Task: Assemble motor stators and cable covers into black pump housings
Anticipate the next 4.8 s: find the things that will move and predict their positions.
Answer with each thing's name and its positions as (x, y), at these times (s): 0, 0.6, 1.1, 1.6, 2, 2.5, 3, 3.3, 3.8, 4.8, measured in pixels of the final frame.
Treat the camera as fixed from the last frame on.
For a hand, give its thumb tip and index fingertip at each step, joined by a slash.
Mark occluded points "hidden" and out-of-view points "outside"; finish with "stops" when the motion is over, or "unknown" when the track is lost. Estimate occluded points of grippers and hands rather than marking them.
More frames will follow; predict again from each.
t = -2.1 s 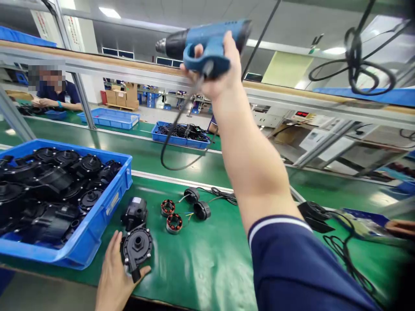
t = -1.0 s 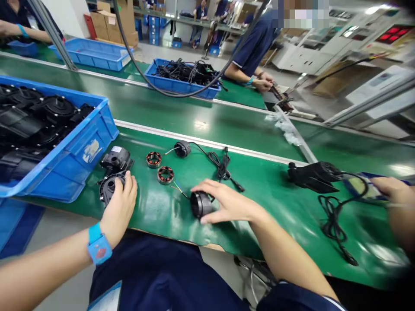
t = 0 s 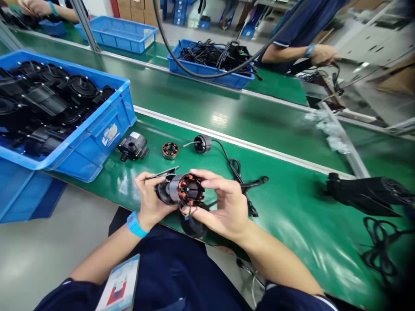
black pump housing: (167, 189) (167, 186) (166, 184) (158, 182) (155, 177) (172, 191) (175, 197) (174, 199) (169, 195) (175, 198)
copper-wound stator ring: (190, 189) (174, 187) (169, 184) (160, 180) (157, 173) (173, 188) (174, 195) hidden hidden hidden
black cover with power cable: (193, 225) (193, 225) (193, 225) (193, 225) (175, 206) (219, 174) (197, 174) (188, 186) (178, 188) (173, 198)
left hand: (180, 196)/(163, 177) (184, 203)/(155, 162) (182, 200)/(153, 162) (174, 185)/(140, 159) (168, 179)/(149, 171) (183, 201)/(168, 198) (181, 211)/(173, 206) (170, 208)/(173, 193) (152, 186)/(157, 180) (179, 207)/(188, 179)
right hand: (185, 212)/(202, 186) (170, 209)/(174, 175) (166, 208)/(168, 169) (178, 225)/(168, 225) (198, 213)/(179, 193) (201, 187)/(221, 157) (190, 191)/(197, 155) (186, 202)/(180, 169) (184, 211)/(172, 170) (185, 213)/(179, 167)

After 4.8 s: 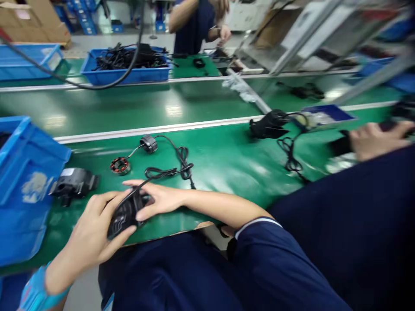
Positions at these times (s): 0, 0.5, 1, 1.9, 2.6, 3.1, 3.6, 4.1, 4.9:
black pump housing: (132, 213) (171, 188) (234, 123) (224, 130) stops
black pump housing: (73, 184) (73, 184) (73, 184) (73, 184) (73, 184) (73, 184) (77, 192) (76, 203) (101, 199)
copper-wound stator ring: (120, 165) (120, 165) (120, 165) (120, 165) (124, 171) (125, 186) (126, 187) (118, 192) (93, 199)
black cover with power cable: (123, 218) (169, 204) (242, 113) (233, 122) stops
black cover with power cable: (148, 143) (148, 143) (148, 143) (148, 143) (169, 175) (177, 197) stops
left hand: (132, 223)/(129, 191) (125, 244)/(95, 223) (145, 218)/(137, 198) (143, 217)/(137, 198) (124, 180)/(130, 179) (61, 163)/(59, 147) (87, 193)/(77, 202) (96, 203)/(53, 197) (112, 202)/(64, 195)
right hand: (134, 227)/(122, 182) (183, 241)/(200, 143) (252, 110)/(251, 113) (252, 131)/(255, 131) (155, 175)/(159, 178) (145, 181)/(138, 177) (135, 189)/(134, 189) (127, 196)/(144, 188) (92, 212)/(104, 195)

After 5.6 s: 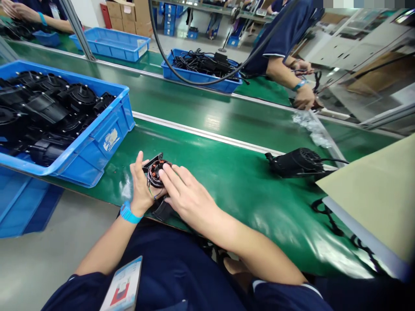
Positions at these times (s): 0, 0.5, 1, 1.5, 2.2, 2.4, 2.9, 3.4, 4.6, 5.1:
black pump housing: (156, 173) (151, 178) (139, 180) (144, 184) (153, 180) (154, 185) (157, 186) (161, 186) (157, 187) (170, 188)
copper-wound stator ring: (158, 173) (152, 177) (141, 178) (145, 182) (155, 179) (155, 183) (158, 185) (162, 184) hidden hidden
black cover with power cable: (163, 208) (194, 216) (152, 231) (155, 197) (171, 177) (186, 181) (181, 169) (183, 163) (160, 179) (163, 189)
left hand: (171, 186)/(139, 154) (171, 187)/(124, 158) (160, 188)/(111, 160) (164, 193)/(123, 162) (170, 191)/(132, 159) (169, 193)/(127, 161) (166, 194)/(159, 194) (169, 195)/(163, 193) (141, 183)/(135, 149) (167, 196)/(172, 174)
right hand: (167, 200)/(157, 180) (185, 255)/(195, 197) (148, 262)/(164, 183) (154, 232)/(164, 162) (170, 205)/(183, 153) (178, 203)/(192, 153) (168, 185)/(190, 148) (177, 178)/(187, 149) (164, 198)/(150, 165) (170, 205)/(168, 161)

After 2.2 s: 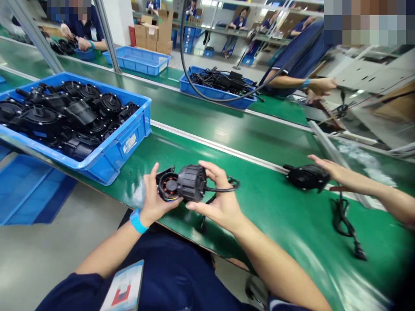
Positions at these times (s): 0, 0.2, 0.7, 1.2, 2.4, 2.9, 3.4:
black pump housing: (169, 186) (170, 190) (171, 192) (174, 193) (172, 192) (184, 195) (192, 197)
black cover with power cable: (192, 183) (206, 188) (198, 178) (199, 173) (177, 185) (177, 195) (184, 195)
left hand: (183, 198)/(152, 164) (183, 200)/(149, 165) (179, 200)/(172, 200) (181, 202)/(176, 199) (163, 186)/(160, 155) (180, 203)/(187, 182) (189, 203)/(196, 191)
right hand: (187, 210)/(203, 163) (196, 209)/(211, 164) (184, 192)/(206, 159) (191, 186)/(203, 160) (179, 204)/(167, 171) (181, 211)/(183, 169) (186, 217)/(190, 168)

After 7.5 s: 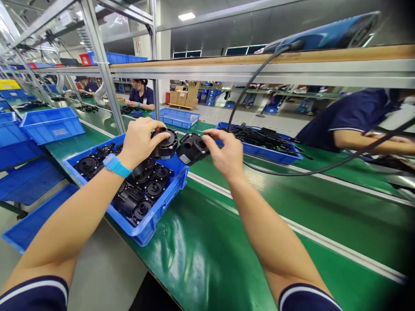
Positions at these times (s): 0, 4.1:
empty blue tray: (39, 223) outside
left hand: (168, 132)/(163, 129) outside
right hand: (204, 136)/(202, 133) (128, 222)/(133, 224)

